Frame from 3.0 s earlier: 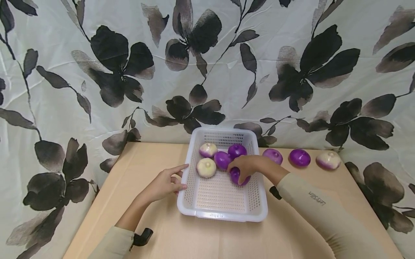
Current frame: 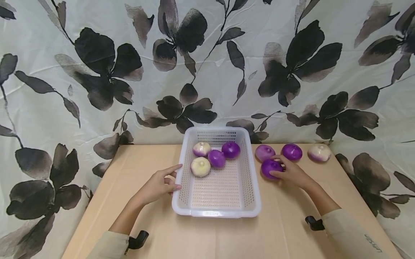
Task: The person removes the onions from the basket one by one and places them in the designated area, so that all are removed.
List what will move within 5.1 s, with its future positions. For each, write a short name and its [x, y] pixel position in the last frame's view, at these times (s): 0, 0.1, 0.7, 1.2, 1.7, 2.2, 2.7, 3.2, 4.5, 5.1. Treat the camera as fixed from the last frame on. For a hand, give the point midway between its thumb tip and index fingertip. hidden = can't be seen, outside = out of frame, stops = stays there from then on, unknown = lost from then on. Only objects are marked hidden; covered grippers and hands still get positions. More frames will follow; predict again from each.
right hand: [271, 166] [270, 166] [270, 167] [274, 164] [278, 151] [254, 140] [220, 141] [200, 155] [198, 169] [194, 171]

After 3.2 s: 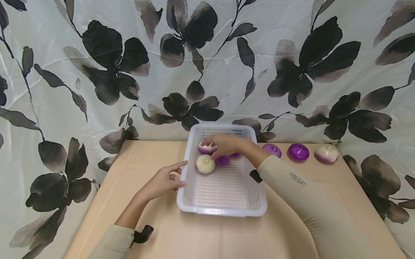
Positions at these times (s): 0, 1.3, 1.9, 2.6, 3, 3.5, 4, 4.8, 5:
cream white onion: [206, 164] [205, 167] [204, 169] [204, 173] [204, 173] [207, 163] [221, 153] [268, 151] [281, 151]
right hand: [205, 154] [202, 167] [199, 169] [200, 173] [200, 174] [202, 163] [216, 154] [266, 151] [279, 151]

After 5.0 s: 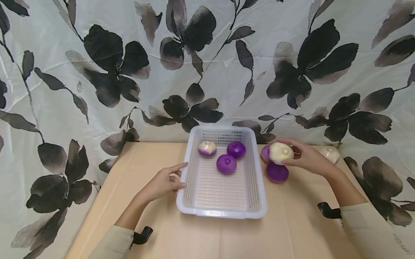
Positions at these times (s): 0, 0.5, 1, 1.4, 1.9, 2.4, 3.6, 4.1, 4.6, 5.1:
cream white onion: [281, 153] [302, 162] [307, 170] [307, 174] stops
right hand: [278, 152] [300, 160] [306, 167] [308, 171] [307, 171] [307, 171] [304, 158] [275, 154] [254, 150] [235, 154]

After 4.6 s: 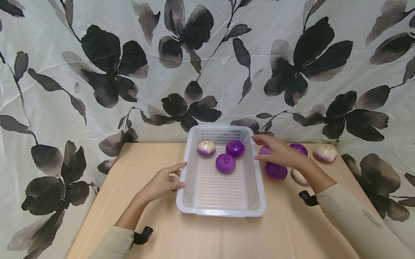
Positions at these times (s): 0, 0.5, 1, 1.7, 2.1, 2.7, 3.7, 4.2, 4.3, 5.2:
bright purple onion: [226, 163] [226, 163] [226, 163] [226, 159] [225, 159] [224, 161] [222, 164] [223, 161] [222, 159] [243, 149]
right hand: [253, 148] [235, 151] [224, 155] [221, 156] [223, 157] [218, 161] [214, 167] [215, 164] [215, 162] [235, 151]

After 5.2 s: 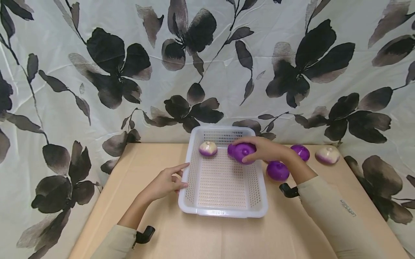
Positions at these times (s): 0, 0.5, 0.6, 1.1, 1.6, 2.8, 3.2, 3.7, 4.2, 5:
bright purple onion: [244, 153] [272, 149] [279, 149] [305, 151] [327, 154] [340, 174] stops
right hand: [236, 154] [265, 147] [271, 147] [300, 148] [322, 149] [345, 168] [345, 168] [345, 168] [349, 167] [308, 142]

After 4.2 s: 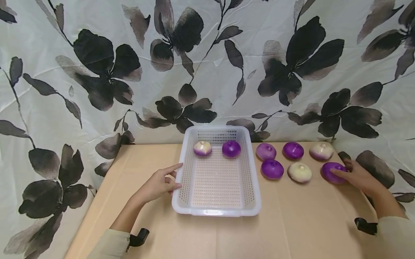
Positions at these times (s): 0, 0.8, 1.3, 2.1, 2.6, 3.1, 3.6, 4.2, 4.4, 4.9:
small dark purple onion: [231, 149] [231, 149] [231, 149] [231, 149] [231, 149] [230, 147] [228, 149] [224, 151] stops
right hand: [343, 165] [301, 141] [266, 134] [229, 133] [224, 134] [224, 143] [224, 146] [219, 150] [219, 151] [219, 147]

